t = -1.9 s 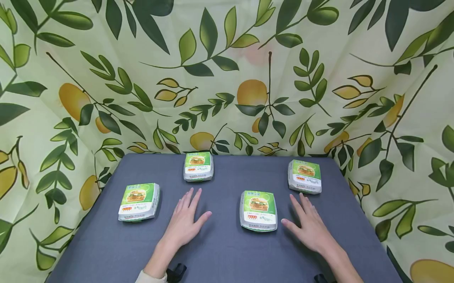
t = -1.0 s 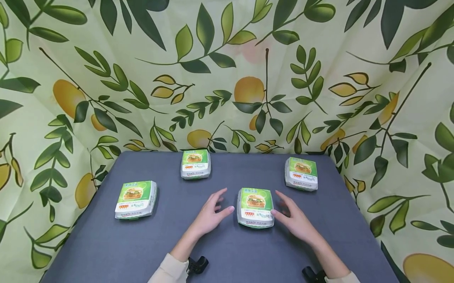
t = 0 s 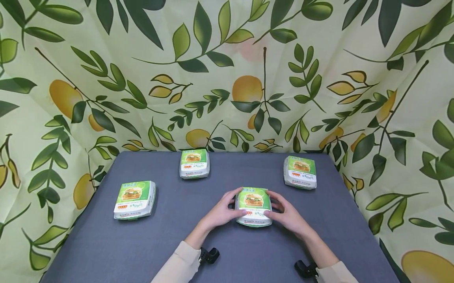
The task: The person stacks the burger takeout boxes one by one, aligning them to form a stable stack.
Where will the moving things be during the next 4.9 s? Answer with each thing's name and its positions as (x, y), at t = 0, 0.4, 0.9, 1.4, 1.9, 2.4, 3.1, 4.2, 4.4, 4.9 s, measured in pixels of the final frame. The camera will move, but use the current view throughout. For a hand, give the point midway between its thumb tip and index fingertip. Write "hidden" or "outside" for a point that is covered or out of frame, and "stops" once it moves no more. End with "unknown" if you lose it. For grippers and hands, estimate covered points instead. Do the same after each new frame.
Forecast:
green and white burger box: (254, 207) (246, 207) (239, 208) (233, 208) stops
left hand: (246, 201) (240, 202) (231, 203) (225, 203) (224, 204) (226, 206) stops
right hand: (268, 204) (260, 203) (251, 204) (245, 204) (244, 203) (250, 205) (276, 193) (313, 168) stops

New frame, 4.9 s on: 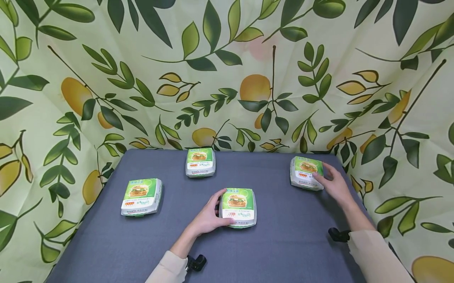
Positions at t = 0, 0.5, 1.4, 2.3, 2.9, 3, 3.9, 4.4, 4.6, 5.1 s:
green and white burger box: (306, 173) (307, 173) (303, 176) (293, 178) (285, 179) (284, 179) (270, 185) (264, 189) (262, 190) (257, 192)
right hand: (323, 168) (321, 172) (317, 176) (308, 179) (301, 181) (299, 182) (285, 187) (278, 191) (276, 192) (271, 195)

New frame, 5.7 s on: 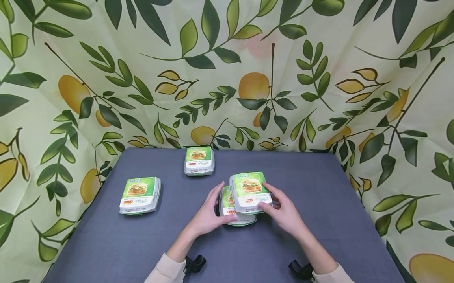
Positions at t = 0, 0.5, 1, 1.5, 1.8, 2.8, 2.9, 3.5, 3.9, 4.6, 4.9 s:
green and white burger box: (250, 193) (242, 196) stops
left hand: (232, 200) (233, 196) (230, 194) (230, 194) (230, 194) (230, 194) (230, 194) (231, 196) (231, 195) (227, 194) (215, 184)
right hand: (263, 195) (258, 197) (258, 195) (255, 196) stops

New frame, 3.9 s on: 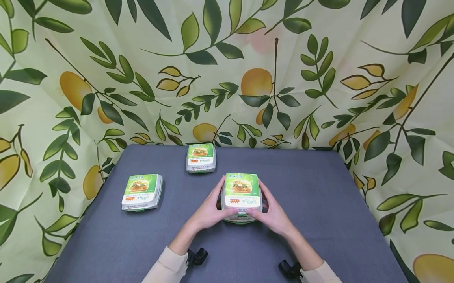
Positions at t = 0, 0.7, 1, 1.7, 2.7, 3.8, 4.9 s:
left hand: (233, 193) (229, 192) (217, 182) (196, 163) (198, 158) (201, 158) (206, 157)

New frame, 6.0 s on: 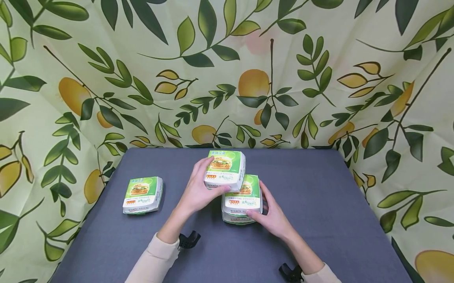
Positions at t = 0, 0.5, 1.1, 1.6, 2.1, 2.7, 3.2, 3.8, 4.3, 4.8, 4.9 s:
green and white burger box: (225, 170) (230, 174) (236, 176) (238, 177) (240, 179) stops
left hand: (223, 173) (230, 176) (235, 180) (236, 179) (232, 180) (232, 181) (231, 182) (231, 184) (231, 184) (223, 185) (220, 185)
right hand: (256, 197) (256, 196) (259, 195) (258, 185) stops

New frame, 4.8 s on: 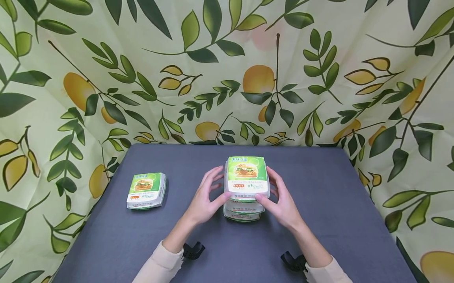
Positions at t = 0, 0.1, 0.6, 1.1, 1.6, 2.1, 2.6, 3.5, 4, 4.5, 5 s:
green and white burger box: (146, 191) (146, 191) (146, 191) (146, 191) (146, 191) (147, 191) (156, 188) (188, 173) (191, 164) (206, 157) (224, 159)
left hand: (227, 182) (223, 182) (191, 180) (149, 180) (129, 194) (136, 195) (149, 189) (181, 174) (184, 166) (198, 159) (218, 160)

